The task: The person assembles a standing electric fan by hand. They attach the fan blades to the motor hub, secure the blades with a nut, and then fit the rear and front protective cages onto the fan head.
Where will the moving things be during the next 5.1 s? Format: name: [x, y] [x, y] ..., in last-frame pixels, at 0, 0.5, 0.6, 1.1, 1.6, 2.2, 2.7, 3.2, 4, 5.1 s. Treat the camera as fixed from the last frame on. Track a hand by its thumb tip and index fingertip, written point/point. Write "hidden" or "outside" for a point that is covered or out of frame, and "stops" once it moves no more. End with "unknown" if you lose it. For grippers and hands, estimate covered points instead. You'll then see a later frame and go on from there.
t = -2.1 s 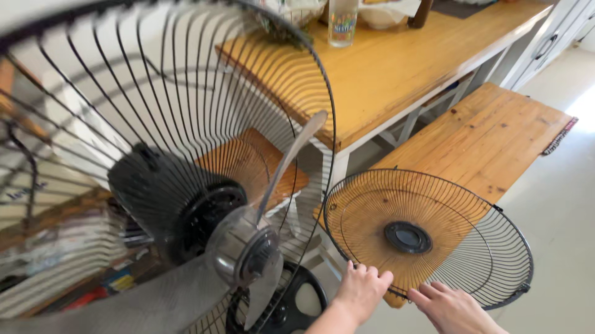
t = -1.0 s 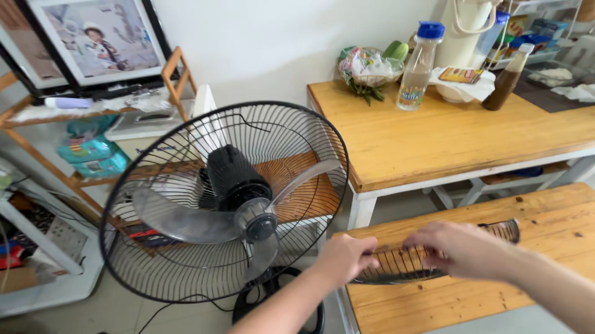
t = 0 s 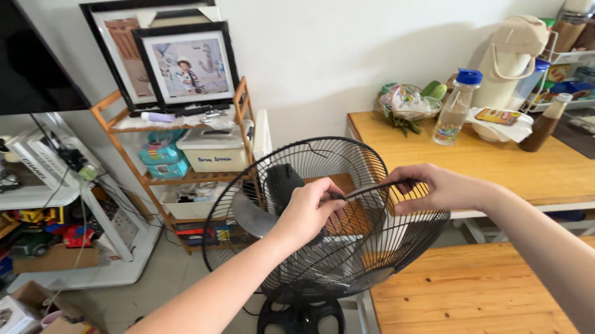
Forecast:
black wire front fan cage with round center cap: [358, 243] [316, 235] [314, 233] [301, 225] [310, 235] [308, 209] [310, 210] [309, 212] [290, 216] [293, 210]
left hand: [343, 202]/[342, 197] [299, 176]/[298, 173] [293, 174]/[291, 172] [220, 197]/[223, 192] [226, 216]/[229, 213] [227, 220]/[229, 217] [228, 233]/[221, 230] [231, 237]/[222, 237] [208, 234]/[204, 228] [213, 195]/[210, 186]
right hand: [392, 215]/[385, 189] [352, 186]/[347, 159] [355, 176]/[352, 144] [399, 172]/[388, 178] [399, 177]/[391, 183] [401, 129]/[400, 136] [375, 133]/[379, 139] [367, 138]/[372, 145] [360, 145]/[368, 147] [380, 162]/[385, 157]

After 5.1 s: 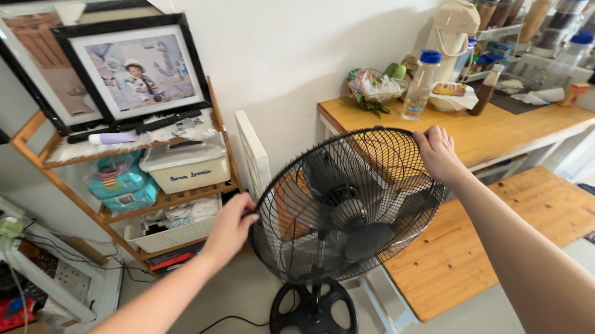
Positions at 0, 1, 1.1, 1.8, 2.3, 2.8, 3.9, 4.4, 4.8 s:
black wire front fan cage with round center cap: [349, 209] [353, 225] [353, 226] [370, 228] [360, 224] [357, 224] [339, 216] [327, 218] [330, 231]
left hand: [255, 216]/[250, 207] [252, 242]/[244, 234] [259, 233]/[251, 218] [412, 207]/[418, 151] [416, 202]/[419, 147] [413, 198]/[417, 151] [414, 274]/[422, 251] [396, 287]/[403, 268] [386, 281]/[394, 264]
right hand: [417, 142]/[414, 136] [417, 145]/[418, 141] [416, 146]/[419, 141] [444, 159]/[435, 147] [440, 174]/[432, 163] [437, 172]/[427, 164] [456, 214]/[444, 204] [421, 262]/[406, 258] [407, 250]/[387, 246]

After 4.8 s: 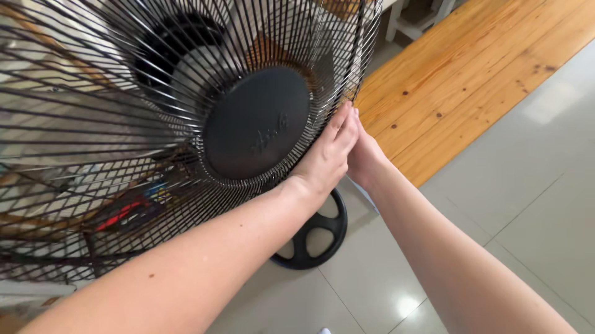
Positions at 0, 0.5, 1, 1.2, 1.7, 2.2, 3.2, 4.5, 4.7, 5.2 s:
black wire front fan cage with round center cap: [218, 116] [230, 116] [229, 122] [229, 119] [201, 105] [215, 93] [233, 87] [254, 93] [257, 97] [249, 87]
left hand: [325, 169]/[336, 139] [325, 171]/[340, 142] [332, 168]/[345, 135] [339, 176]/[347, 147] [285, 215]/[293, 182] [209, 248]/[231, 205] [142, 276]/[164, 243] [193, 234]/[192, 225] [193, 231]/[193, 224] [198, 223]/[194, 218]
right hand: [358, 111]/[329, 116] [361, 113]/[338, 114] [363, 120]/[343, 123] [362, 124]/[341, 132] [343, 142]/[304, 146] [311, 174]/[291, 183] [272, 196]/[218, 212] [255, 194]/[204, 204] [257, 192]/[206, 203] [251, 189]/[208, 199]

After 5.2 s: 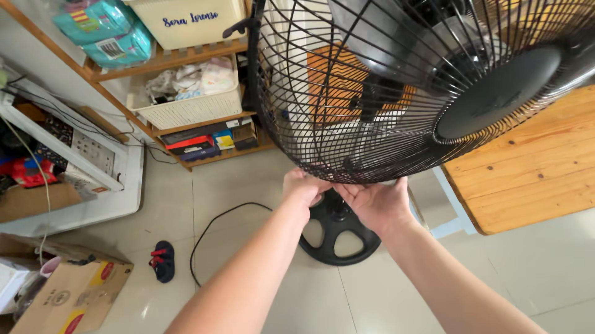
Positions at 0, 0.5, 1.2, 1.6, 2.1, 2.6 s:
black wire front fan cage with round center cap: [451, 74] [448, 76] [455, 44] outside outside outside
left hand: [326, 177]/[322, 172] [329, 186]/[323, 168] [267, 143]/[265, 124] [249, 49]/[258, 49] [233, 27]/[261, 27] [272, 46]/[275, 47]
right hand: [403, 162]/[351, 158] [395, 169]/[350, 166] [379, 172]/[330, 189] [358, 111]/[331, 142] outside/[284, 14] outside

